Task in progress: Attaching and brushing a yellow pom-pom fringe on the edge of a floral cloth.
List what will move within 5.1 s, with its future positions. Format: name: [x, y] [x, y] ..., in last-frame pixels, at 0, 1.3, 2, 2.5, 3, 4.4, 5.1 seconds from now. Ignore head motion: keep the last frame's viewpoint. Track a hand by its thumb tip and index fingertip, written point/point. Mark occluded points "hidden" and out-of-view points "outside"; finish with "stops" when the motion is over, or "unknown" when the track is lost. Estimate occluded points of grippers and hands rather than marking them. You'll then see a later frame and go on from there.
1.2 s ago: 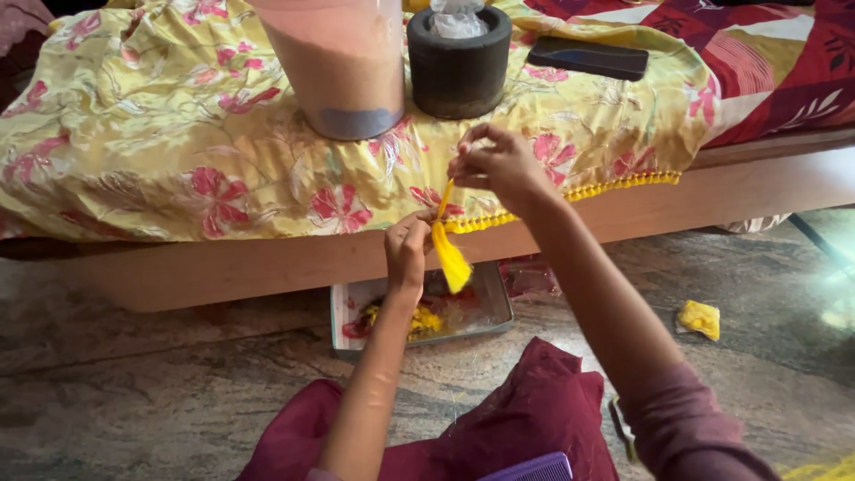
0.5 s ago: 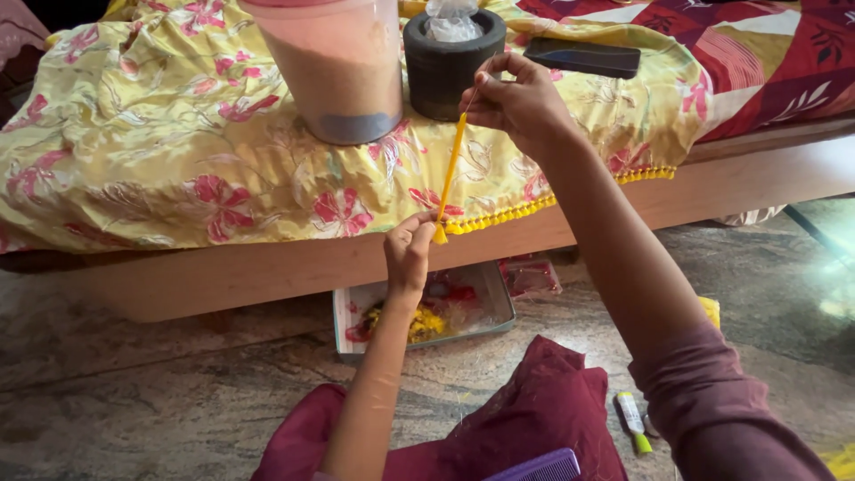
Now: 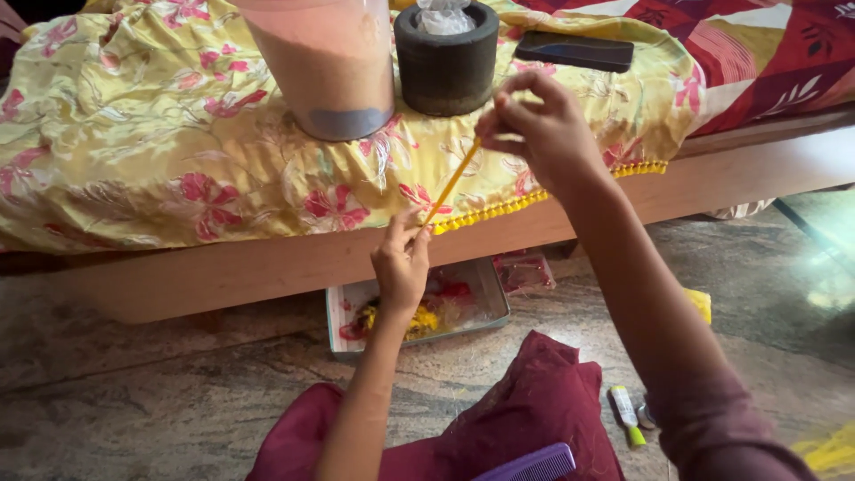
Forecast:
yellow thread bundle: [453, 182] [439, 232] [437, 235] [451, 256] [427, 255] stops
purple comb: [532, 466] [532, 466] [532, 466] [532, 466] [506, 300] [487, 223] [505, 253]
left hand: [426, 227]/[418, 207] [424, 233]/[429, 229] [431, 237]/[427, 231] [431, 222]/[436, 221] [426, 216]/[435, 220] [414, 216]/[420, 219] [421, 220]/[425, 216]
right hand: [502, 98]/[499, 102] [435, 232]/[427, 239] [434, 233]/[427, 242] [467, 312]/[461, 302] [505, 311]/[480, 306] [478, 234]/[458, 227] [475, 232]/[458, 233]

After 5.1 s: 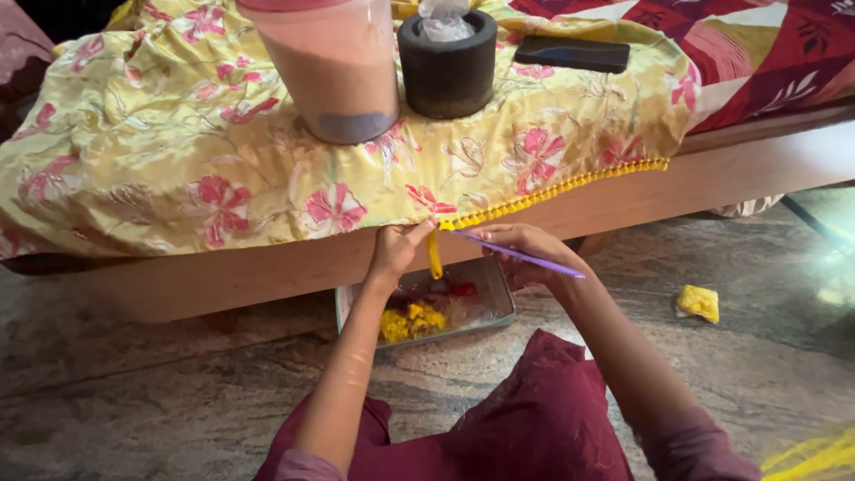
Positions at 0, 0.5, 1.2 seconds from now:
purple comb: [518, 254] [515, 291] [499, 453]
right hand: [485, 233]/[467, 234] [501, 279]/[494, 275] [444, 232]/[443, 230]

